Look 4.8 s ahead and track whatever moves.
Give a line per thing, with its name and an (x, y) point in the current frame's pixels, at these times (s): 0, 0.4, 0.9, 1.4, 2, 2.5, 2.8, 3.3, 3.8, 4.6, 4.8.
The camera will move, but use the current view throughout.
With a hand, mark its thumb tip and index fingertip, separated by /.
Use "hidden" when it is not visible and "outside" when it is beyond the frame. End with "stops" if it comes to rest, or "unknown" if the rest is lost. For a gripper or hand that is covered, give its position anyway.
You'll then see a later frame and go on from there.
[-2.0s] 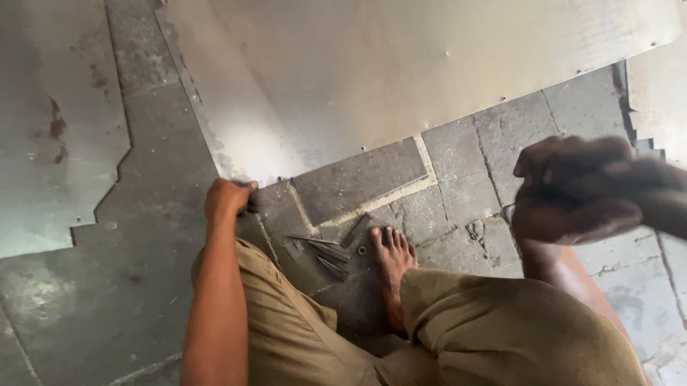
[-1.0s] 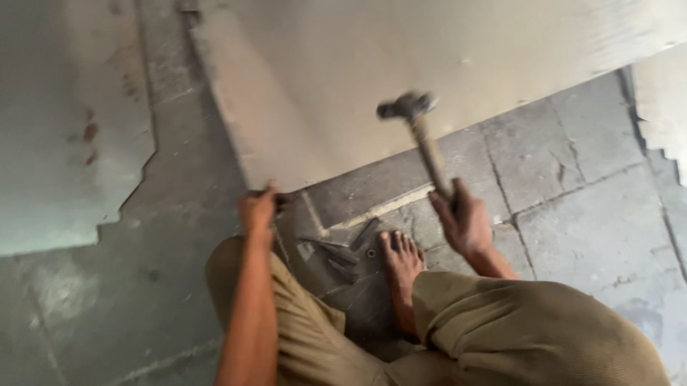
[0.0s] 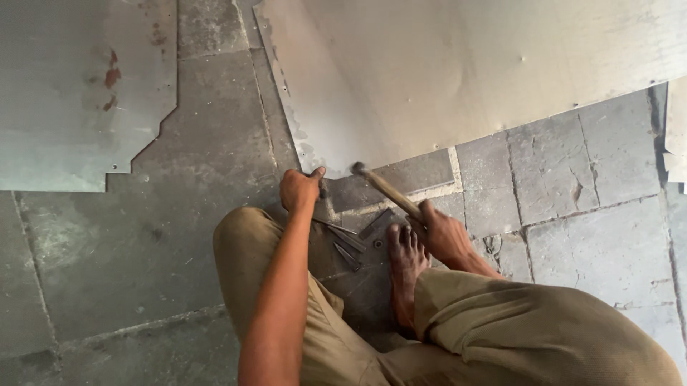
ball-peen hammer with wooden handle: (391, 194) (441, 225) (441, 229) (441, 229) (441, 229) (438, 222) (421, 234) (442, 202) (409, 161) (403, 163) (399, 153)
large metal sheet with stepped corner: (440, 59) (438, 70) (423, 86) (456, 25) (483, 11) (510, 44) (499, 55) (496, 71) (502, 94) (498, 98) (498, 114)
thick dark steel punch: (321, 189) (322, 187) (324, 188) hidden hidden hidden (324, 74) (347, 81) (344, 100) (328, 111) (324, 114)
left hand: (323, 169)/(303, 182) (324, 169)/(307, 185) (318, 168)/(316, 185) (294, 155)/(284, 178) (455, 223)/(451, 237) (323, 96)/(307, 102) (333, 71)/(322, 71) (360, 94)/(346, 95) (356, 107)/(330, 108) (354, 108)/(333, 110) (335, 114)/(324, 117)
right hand: (413, 219)/(422, 212) (441, 254)/(451, 249) (355, 226)/(350, 217) (453, 157)/(438, 157) (554, 128)/(556, 134) (427, 236)/(445, 223) (420, 251)/(422, 249) (442, 234)/(454, 220) (418, 187)/(419, 160) (410, 186)/(408, 160) (405, 179)/(404, 151)

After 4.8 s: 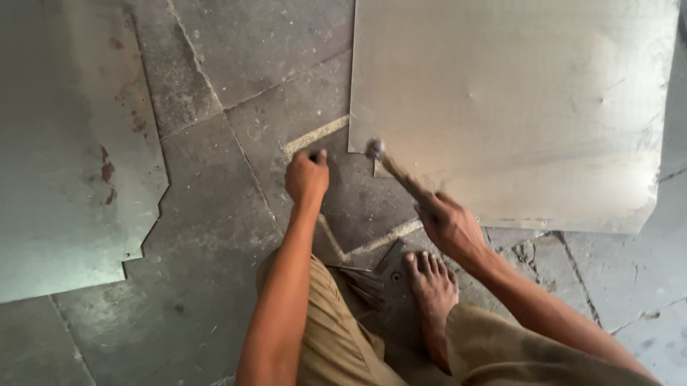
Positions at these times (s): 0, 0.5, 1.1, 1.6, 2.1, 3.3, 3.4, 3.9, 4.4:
ball-peen hammer with wooden handle: (406, 180) (421, 209) (562, 272) (495, 292) (495, 299) (495, 299) (495, 299) (494, 289) (496, 299)
large metal sheet with stepped corner: (510, 96) (510, 96) (510, 96) (510, 96) (517, 115) (517, 133) (518, 133) (586, 192) (586, 192)
thick dark steel punch: (317, 157) (363, 251) (349, 185) (361, 235) (374, 286) stops
thin pointed steel punch: (352, 269) (352, 269) (352, 269) (352, 269) (352, 269) (352, 269) (352, 269) (363, 270) (405, 233)
small metal nut: (396, 277) (396, 277) (396, 277) (396, 277) (391, 197) hidden hidden hidden hidden
left hand: (329, 151)/(320, 155) (366, 250)/(359, 238) (356, 183)/(341, 184) (390, 262)/(385, 260) (399, 203)/(388, 188) (364, 186)/(357, 192) (363, 185)/(355, 193) (349, 249)/(348, 248) (380, 222)/(379, 214)
right hand: (418, 208)/(410, 179) (433, 236)/(430, 205) (569, 268)/(558, 261) (419, 276)/(424, 262) (534, 242)/(519, 237) (514, 255)/(503, 265) (511, 255)/(500, 266) (414, 280)/(430, 268) (416, 274)/(430, 268)

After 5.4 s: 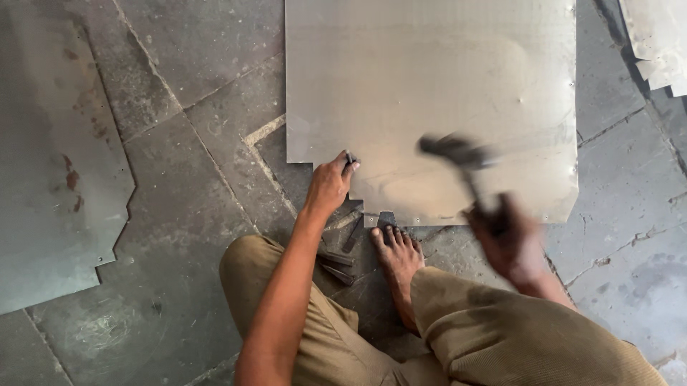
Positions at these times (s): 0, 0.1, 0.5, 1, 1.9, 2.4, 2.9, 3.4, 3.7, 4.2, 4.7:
ball-peen hammer with wooden handle: (474, 188) (633, 146) (402, 185) (404, 184) (431, 222) (420, 203) (426, 207) (484, 199) (423, 205) (441, 203) (460, 205)
large metal sheet with stepped corner: (432, 94) (432, 94) (432, 94) (432, 94) (432, 94) (432, 94) (432, 94) (432, 94) (432, 94) (432, 94) (453, 96)
thick dark steel punch: (337, 259) (337, 259) (337, 259) (337, 259) (337, 259) (343, 266) (354, 214) (350, 170) (328, 158) (340, 216) (386, 200)
thin pointed steel punch: (349, 161) (349, 161) (351, 166) (354, 164) (320, 228) hidden hidden hidden hidden hidden (306, 239)
left hand: (357, 161)/(353, 162) (357, 163)/(352, 161) (358, 167)/(356, 156) (362, 167)/(358, 160) (325, 223)/(319, 220) (334, 257)/(335, 257) (355, 222)/(346, 212) (358, 175)/(355, 165) (345, 163)/(336, 159) (359, 214)/(341, 217) (405, 198)/(400, 202)
right hand: (474, 219)/(489, 218) (546, 196)/(539, 194) (430, 203)/(439, 200) (434, 196)/(438, 199) (426, 259)/(439, 253) (421, 236)/(437, 232) (426, 237)/(442, 233) (478, 181)/(474, 188) (427, 231)/(440, 223) (428, 239)/(445, 242) (438, 245)/(453, 249)

